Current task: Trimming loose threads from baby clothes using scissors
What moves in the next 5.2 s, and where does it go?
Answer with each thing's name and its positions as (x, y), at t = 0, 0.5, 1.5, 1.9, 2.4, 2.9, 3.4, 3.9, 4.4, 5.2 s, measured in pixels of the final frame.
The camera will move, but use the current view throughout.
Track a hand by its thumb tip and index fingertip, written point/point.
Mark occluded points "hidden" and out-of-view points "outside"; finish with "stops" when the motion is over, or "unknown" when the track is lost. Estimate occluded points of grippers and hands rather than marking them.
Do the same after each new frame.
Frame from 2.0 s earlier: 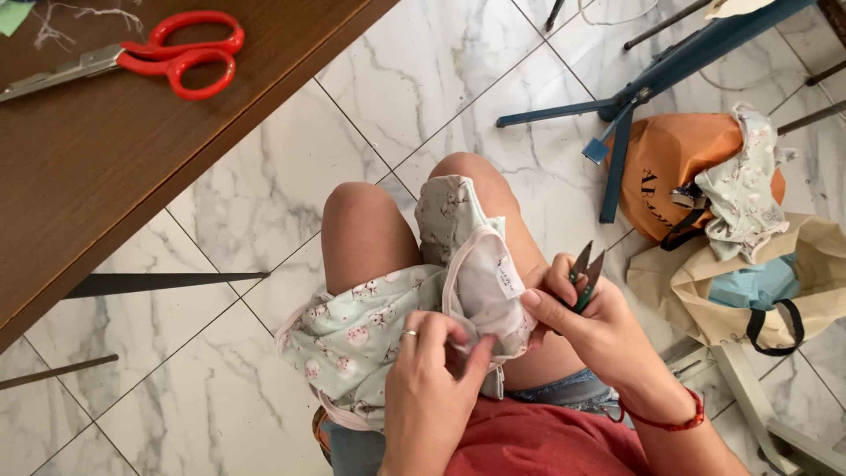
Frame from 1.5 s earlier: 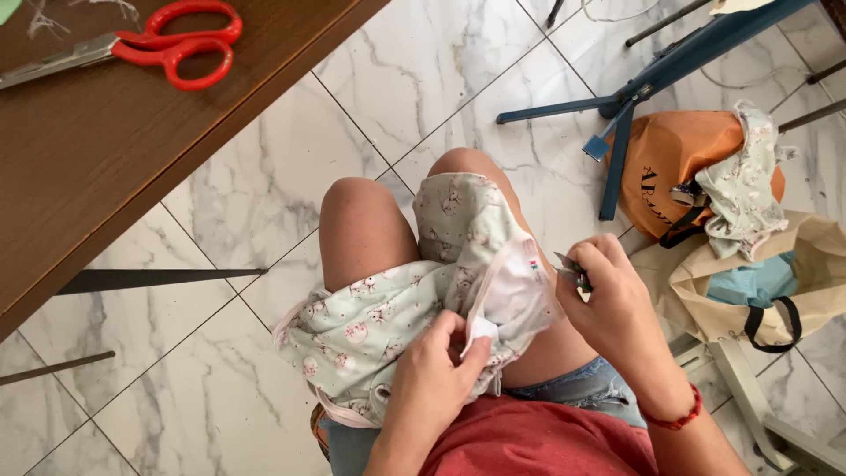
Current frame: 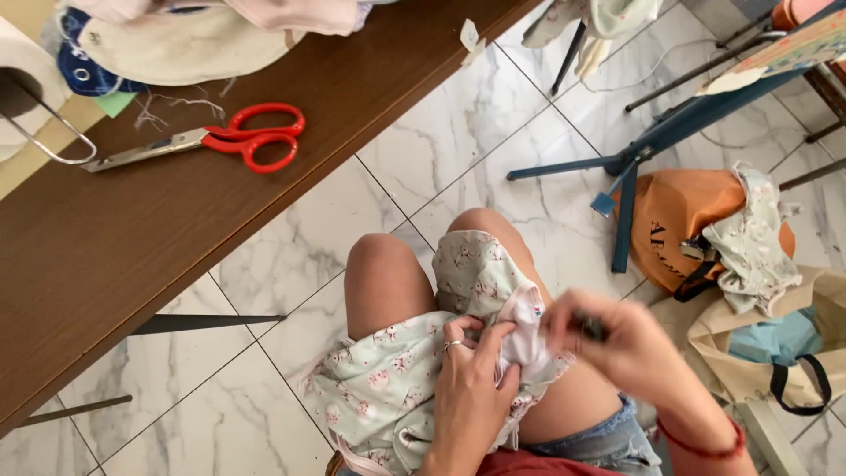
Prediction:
small green-handled thread snips: (587, 327) (531, 100) (554, 322) (506, 334) (626, 300) (563, 335) (568, 320) (560, 330) (569, 327) (531, 376)
mint floral baby bodysuit with pink trim: (496, 307) (495, 311) (494, 313) (482, 306) (498, 321) (477, 344) (489, 347) (481, 345) (484, 344) (479, 334)
left hand: (512, 369)/(511, 329) (519, 359)/(509, 320) (506, 375)/(478, 369) (512, 378)/(490, 384) (496, 376)/(487, 385) (403, 380)/(424, 351) (419, 365)/(428, 354) (434, 387)/(435, 335) (430, 355)/(429, 360) (437, 338)/(441, 326)
right hand: (546, 342)/(557, 347) (484, 110)/(517, 112) (530, 324)/(529, 318) (509, 346)/(491, 324) (586, 299)/(580, 272) (539, 350)/(536, 336) (566, 362)/(562, 362) (512, 368)/(508, 356) (529, 367)/(550, 343) (520, 392)/(521, 378)

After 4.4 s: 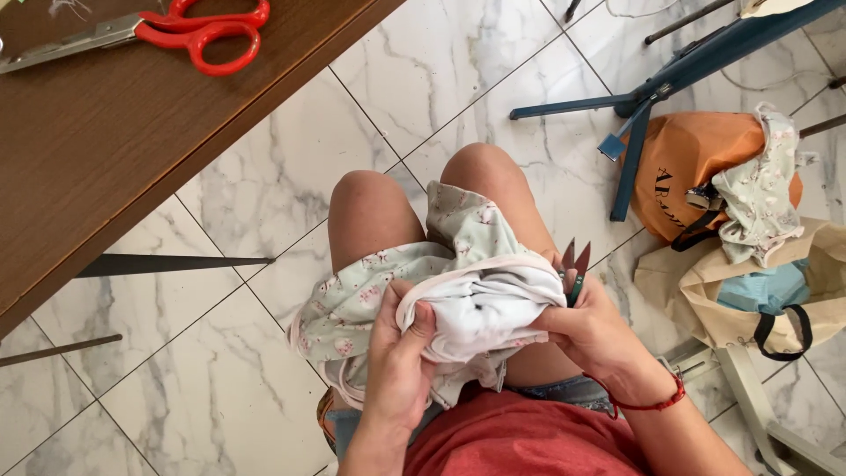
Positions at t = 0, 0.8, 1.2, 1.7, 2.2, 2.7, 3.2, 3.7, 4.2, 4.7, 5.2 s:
small green-handled thread snips: (574, 275) (531, 325) (514, 313) (510, 313) (538, 314) (600, 240) (547, 245) (561, 258) (584, 242) (599, 320) (637, 278)
mint floral baby bodysuit with pink trim: (481, 291) (476, 280) (476, 281) (477, 281) (482, 280) (489, 283) (469, 291) (498, 314) (498, 302) (496, 291) (539, 320)
left hand: (422, 302)/(421, 307) (431, 285)/(434, 272) (436, 288)/(437, 275) (441, 287)/(441, 279) (451, 296)/(445, 292) (463, 260)/(425, 246) (406, 285)/(418, 270) (462, 364)/(464, 245) (454, 348)/(463, 261) (437, 289)/(437, 275) (503, 263)/(469, 308)
right hand: (527, 316)/(552, 291) (518, 342)/(519, 327) (506, 333)/(514, 312) (503, 333)/(517, 315) (492, 333)/(484, 306) (558, 239)/(576, 252) (535, 260)/(501, 235) (500, 317)/(494, 296) (562, 275)/(512, 276) (543, 317)/(579, 330) (612, 303)/(612, 306)

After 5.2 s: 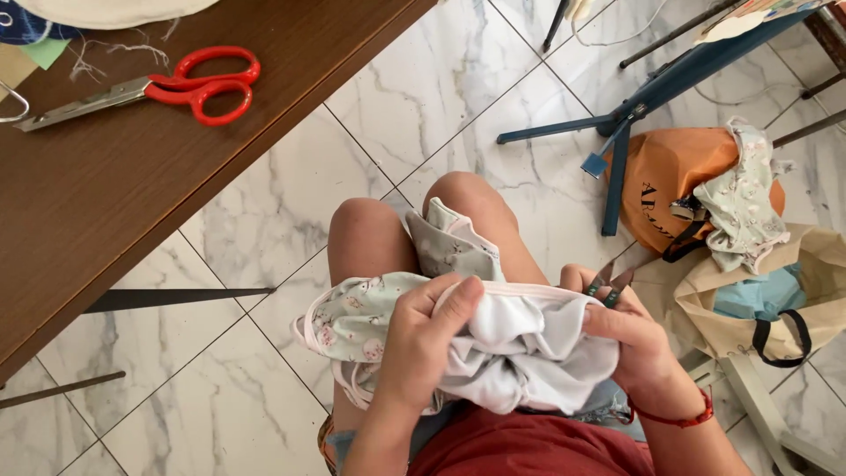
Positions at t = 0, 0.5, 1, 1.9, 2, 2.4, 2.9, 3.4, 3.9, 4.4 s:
small green-handled thread snips: (605, 290) (577, 309) (642, 260) (549, 291) (552, 281) (529, 279) (528, 252) (506, 271) (494, 271) (523, 267)
mint floral baby bodysuit with pink trim: (516, 333) (518, 345) (479, 296) (501, 295) (497, 293) (494, 298) (484, 295) (476, 306) (478, 307) (483, 287)
left hand: (478, 281)/(450, 324) (413, 283)/(453, 245) (408, 251)/(387, 270) (482, 299)/(474, 284) (469, 286)/(458, 272) (483, 262)/(471, 252) (453, 235)/(444, 228) (471, 233)/(462, 229) (470, 232)/(461, 228) (363, 193)/(350, 174)
right hand: (582, 314)/(586, 318) (543, 331)/(552, 324) (598, 230)/(610, 233) (505, 290)/(513, 286) (510, 281)/(514, 274) (493, 309)/(498, 263) (503, 268)/(505, 236) (485, 276)/(500, 266) (481, 282)/(498, 270) (501, 275)/(513, 278)

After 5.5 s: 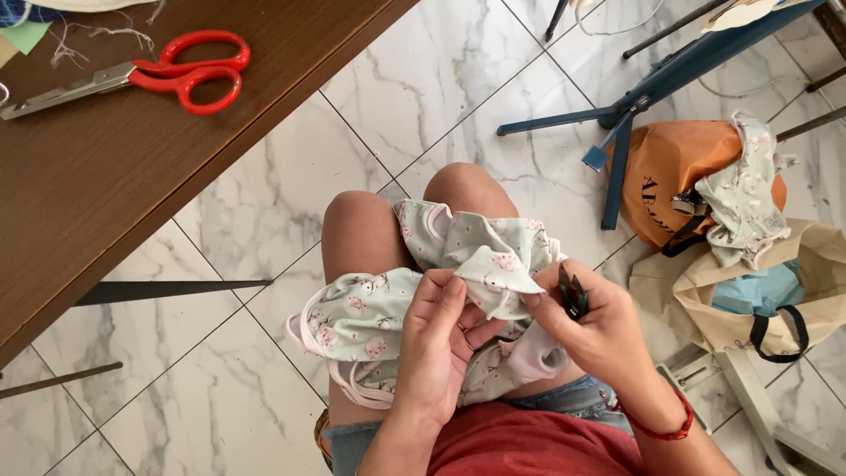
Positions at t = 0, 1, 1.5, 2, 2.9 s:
small green-handled thread snips: (571, 294) (549, 283) (559, 281) (748, 225) (646, 241)
mint floral baby bodysuit with pink trim: (500, 280) (515, 264) (516, 265) (512, 292) (481, 307)
left hand: (459, 283)/(465, 286) (477, 252)/(491, 245) (482, 256)/(498, 245) (449, 221)/(453, 221) (425, 312)/(411, 308)
right hand: (530, 295)/(540, 304) (544, 296)/(559, 292) (549, 294)/(559, 291) (720, 187)/(733, 176) (591, 241)/(622, 256)

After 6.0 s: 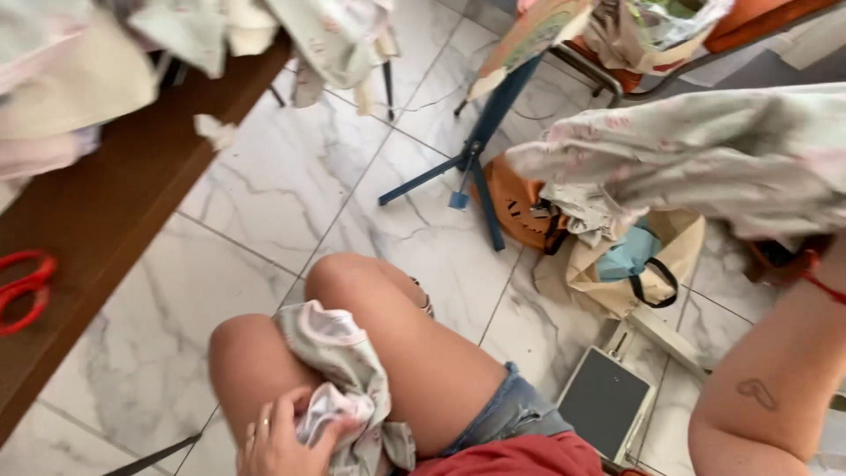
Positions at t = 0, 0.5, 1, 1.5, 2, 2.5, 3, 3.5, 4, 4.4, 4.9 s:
small green-handled thread snips: hidden (777, 122) (530, 232) (464, 308) (441, 322) (427, 324) (431, 336) (430, 329) (452, 326) (454, 312) (438, 339)
mint floral baby bodysuit with pink trim: (701, 156) (674, 165) (550, 188) stops
mint floral baby bodysuit with pink trim: (341, 390) (366, 383) (398, 374) (367, 390) (306, 379) (295, 382) (293, 385) (284, 393) (290, 393) (311, 394) (322, 389)
right hand: (829, 145)/(832, 135) (751, 128)/(757, 119) (492, 238)/(525, 242) (449, 341)/(477, 328) (417, 361)/(418, 337) (399, 345)/(398, 344) (402, 358)/(403, 358) (405, 356)/(406, 346) (413, 330)/(417, 330) (430, 327)/(427, 323) (425, 359)/(427, 353)

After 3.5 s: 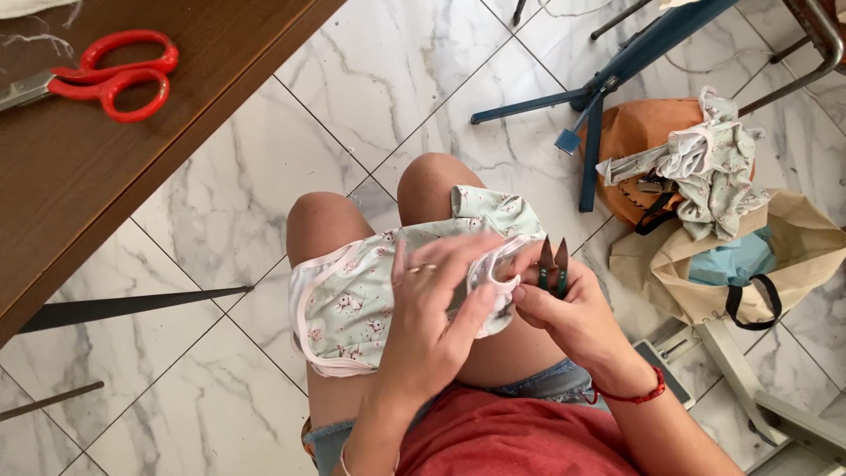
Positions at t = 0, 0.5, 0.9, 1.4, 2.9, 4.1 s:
small green-handled thread snips: (553, 270) (591, 275) (580, 260) (540, 282) (555, 256) (586, 282)
mint floral baby bodysuit with pink trim: (394, 284) (404, 285) (415, 296) (415, 293) (430, 309) (441, 293)
left hand: (490, 286)/(501, 257) (510, 284)/(504, 289) (499, 367)/(510, 366) (515, 333)/(489, 314) (462, 313)/(454, 281) (488, 258)/(478, 246)
right hand: (514, 288)/(517, 279) (540, 264)/(543, 265) (544, 267)/(543, 262) (518, 299)/(522, 293) (520, 261)/(529, 289) (521, 276)/(531, 273)

